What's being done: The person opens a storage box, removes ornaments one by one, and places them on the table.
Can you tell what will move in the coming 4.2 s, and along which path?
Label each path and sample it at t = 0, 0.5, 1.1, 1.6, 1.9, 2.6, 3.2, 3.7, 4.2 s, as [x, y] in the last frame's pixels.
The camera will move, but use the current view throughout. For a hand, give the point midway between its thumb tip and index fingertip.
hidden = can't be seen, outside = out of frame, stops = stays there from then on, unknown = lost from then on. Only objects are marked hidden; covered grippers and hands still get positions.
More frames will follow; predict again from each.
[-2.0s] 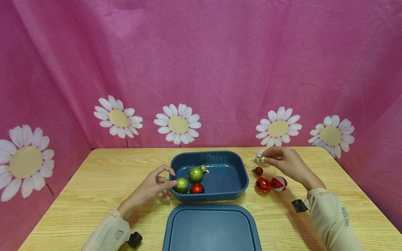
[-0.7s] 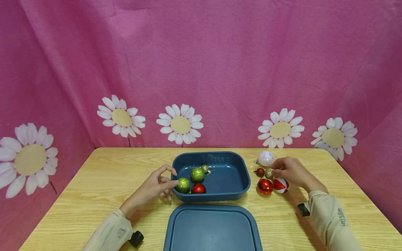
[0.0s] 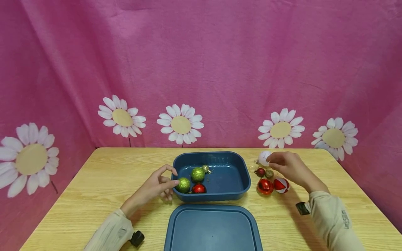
shiny red ball ornament: [199, 189] [199, 189] [199, 189] [199, 189] [199, 189] [201, 189] [203, 182] [210, 175] [216, 169]
right hand: [267, 161] [254, 162] [228, 171] [204, 180] [201, 180] [204, 184] [206, 178] [213, 170] [219, 165]

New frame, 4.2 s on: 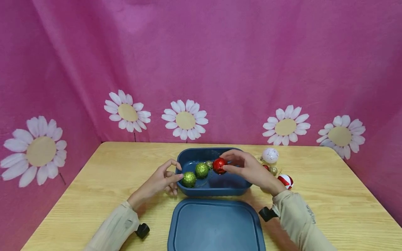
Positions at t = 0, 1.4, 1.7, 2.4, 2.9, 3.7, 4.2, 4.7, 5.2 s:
shiny red ball ornament: [220, 165] [269, 152] [281, 151] [283, 164] stops
right hand: [223, 161] [270, 150] [283, 148] [284, 159] [287, 156] [283, 148] [263, 149] [236, 153] [216, 155]

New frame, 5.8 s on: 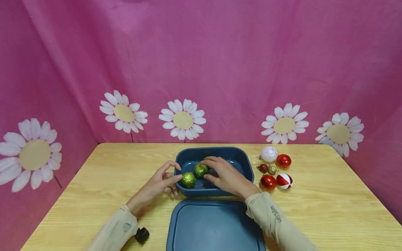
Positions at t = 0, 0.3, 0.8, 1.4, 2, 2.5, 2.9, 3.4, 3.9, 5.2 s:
green glitter ball ornament: [201, 171] [201, 171] [203, 177] [203, 178] [204, 181] [207, 176] [208, 172] [212, 168] [231, 173] [280, 159]
right hand: [204, 169] [204, 170] [208, 176] [206, 174] [205, 176] [207, 171] [208, 169] [212, 165] [229, 169] [277, 157]

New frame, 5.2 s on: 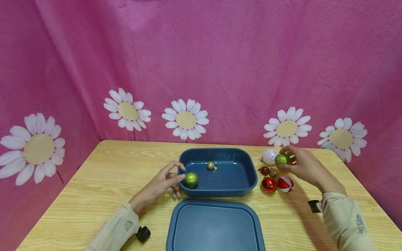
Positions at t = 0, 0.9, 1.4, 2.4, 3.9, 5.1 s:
green glitter ball ornament: [283, 162] [284, 171] [284, 175] stops
green glitter ball ornament: [190, 180] [190, 180] [190, 180] [190, 180] [190, 180] [200, 183]
right hand: [279, 159] [278, 168] [281, 164] [253, 156] [193, 173] [198, 178]

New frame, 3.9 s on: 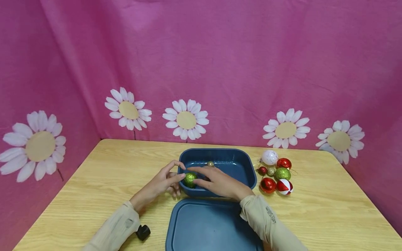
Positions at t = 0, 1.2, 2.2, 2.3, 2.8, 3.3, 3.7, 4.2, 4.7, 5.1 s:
green glitter ball ornament: [190, 180] [199, 182] [214, 168] [221, 164] [259, 151] [272, 159] [270, 167] [268, 173] [269, 176] [269, 177]
right hand: [193, 173] [198, 178] [213, 164] [220, 160] [257, 148] [268, 155] [266, 163] [266, 169] stops

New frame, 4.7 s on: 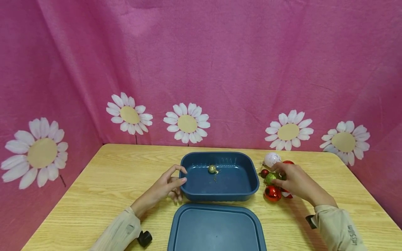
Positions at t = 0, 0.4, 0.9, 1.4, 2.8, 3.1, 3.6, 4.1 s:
small gold glitter ornament: [212, 169] [212, 169] [212, 169] [212, 169] [226, 169] [243, 158] [274, 160] [278, 164]
right hand: [270, 174] [272, 172] [266, 168] [241, 164] [224, 169] [241, 159] [269, 159] [274, 161]

